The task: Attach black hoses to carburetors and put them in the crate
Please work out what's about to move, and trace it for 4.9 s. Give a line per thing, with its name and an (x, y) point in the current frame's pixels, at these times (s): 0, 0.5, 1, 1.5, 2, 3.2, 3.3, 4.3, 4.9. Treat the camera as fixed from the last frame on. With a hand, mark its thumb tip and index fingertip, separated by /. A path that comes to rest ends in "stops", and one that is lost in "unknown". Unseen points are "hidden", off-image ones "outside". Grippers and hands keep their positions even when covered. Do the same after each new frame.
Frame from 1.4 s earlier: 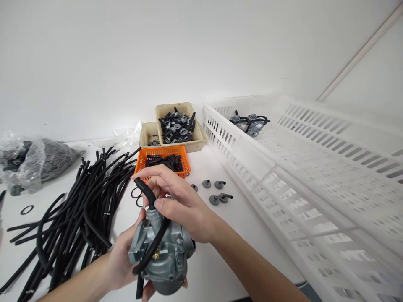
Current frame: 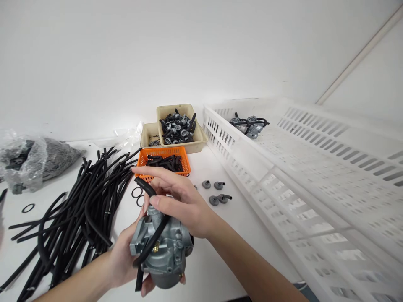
grey metal carburetor with black hose: (162, 246) (162, 240) (162, 240) (163, 238) (163, 235) (148, 203) (145, 206) (149, 211) (166, 184)
left hand: (158, 215)/(189, 252) (156, 208)/(192, 243) (156, 206)/(192, 241) (156, 206)/(192, 237) (154, 204)/(192, 235) (128, 191)/(156, 207) (130, 191)/(159, 206) (130, 202)/(159, 254) (156, 210)/(157, 224)
right hand: (147, 200)/(132, 172) (143, 191)/(148, 197) (147, 188)/(144, 198) (147, 189)/(152, 198) (149, 187)/(151, 198) (149, 179)/(145, 166) (145, 186)/(143, 167) (146, 183)/(145, 180) (179, 159)/(167, 158)

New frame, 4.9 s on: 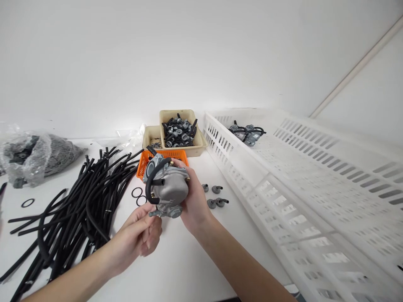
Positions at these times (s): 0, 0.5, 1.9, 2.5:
grey metal carburetor with black hose: (167, 185) (164, 178) (184, 184) (184, 183)
left hand: (156, 209)/(156, 223) (150, 200)/(147, 209) (163, 238)/(160, 211) (161, 236)/(161, 212)
right hand: (180, 161)/(168, 159) (181, 152)/(162, 159) (200, 155)/(169, 155) (199, 155)/(167, 156)

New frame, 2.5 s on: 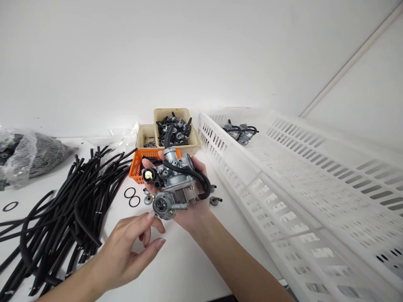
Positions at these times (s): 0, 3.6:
grey metal carburetor with black hose: (176, 182) (129, 233)
right hand: (192, 153)/(160, 155) (134, 195)/(131, 204)

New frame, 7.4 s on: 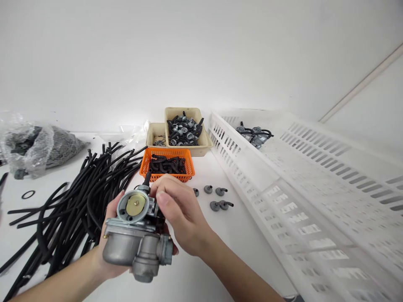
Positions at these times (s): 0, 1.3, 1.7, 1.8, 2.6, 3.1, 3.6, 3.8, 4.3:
grey metal carburetor with black hose: (137, 234) (117, 230) (117, 229) (119, 228) (136, 222) (134, 219) (134, 215) (133, 214) (135, 219)
right hand: (155, 191)/(166, 210) (147, 206)/(158, 214) (146, 205)/(155, 212) (147, 203)/(154, 209) (151, 192)/(144, 191) (147, 194)/(144, 189) (146, 193)/(145, 187) (142, 199)/(143, 186) (146, 198)/(140, 185)

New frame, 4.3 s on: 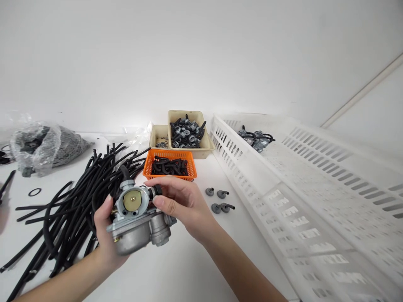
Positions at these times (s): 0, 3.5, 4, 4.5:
grey metal carburetor with black hose: (139, 219) (125, 238) (126, 236) (135, 222)
right hand: (151, 199)/(144, 186) (148, 211)/(132, 216) (145, 211)/(134, 213) (158, 205)/(145, 191)

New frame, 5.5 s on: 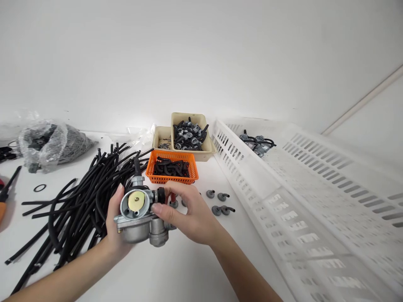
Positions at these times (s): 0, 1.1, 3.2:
grey metal carburetor with black hose: (142, 215) (152, 202) (137, 200)
left hand: (126, 180)/(139, 192) (140, 184)/(155, 202) (133, 193)/(134, 179)
right hand: (151, 206)/(164, 209) (159, 185)/(175, 200) (132, 258)/(150, 163)

